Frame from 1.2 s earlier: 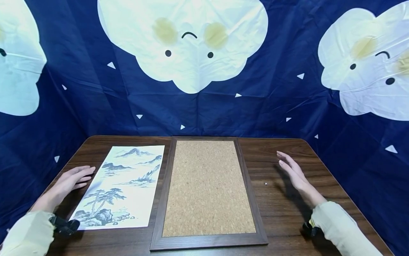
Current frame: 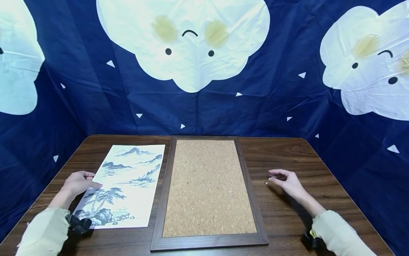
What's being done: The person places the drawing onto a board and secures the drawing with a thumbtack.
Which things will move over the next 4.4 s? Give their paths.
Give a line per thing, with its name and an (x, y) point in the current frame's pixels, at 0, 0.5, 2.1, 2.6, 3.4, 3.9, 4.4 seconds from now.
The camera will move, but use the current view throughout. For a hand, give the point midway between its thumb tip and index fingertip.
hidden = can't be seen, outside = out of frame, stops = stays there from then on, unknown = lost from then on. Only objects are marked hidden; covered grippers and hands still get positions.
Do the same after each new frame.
ink landscape drawing on white paper: (125, 181) (125, 182) (118, 174) (131, 169) (154, 162) (189, 172) (207, 182)
left hand: (89, 183) (89, 185) (77, 176) unknown
right hand: (264, 176) (263, 183) (262, 184) (262, 184) (261, 178) (258, 176) (258, 176)

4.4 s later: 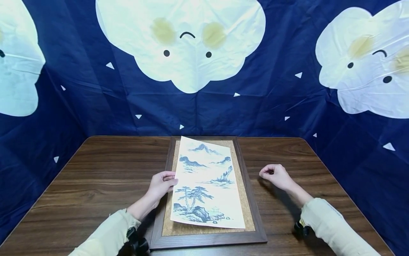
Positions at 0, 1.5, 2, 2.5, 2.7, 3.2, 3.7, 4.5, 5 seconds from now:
small thumbtack: (260, 176) (253, 175) (248, 172) (241, 170) (239, 169) (235, 168) (232, 165) (225, 157) (220, 152)
left hand: (172, 178) (171, 182) (164, 176) (153, 177) (155, 181) stops
right hand: (256, 175) (248, 173) (244, 172) (236, 169) (234, 169) (229, 169) (227, 165) (220, 159) (215, 153)

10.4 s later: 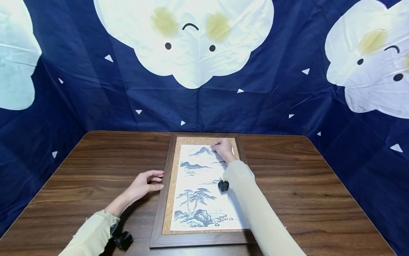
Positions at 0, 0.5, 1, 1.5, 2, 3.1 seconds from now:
right hand: (206, 147) (206, 147) (206, 148) (206, 147) (207, 147) (255, 159)

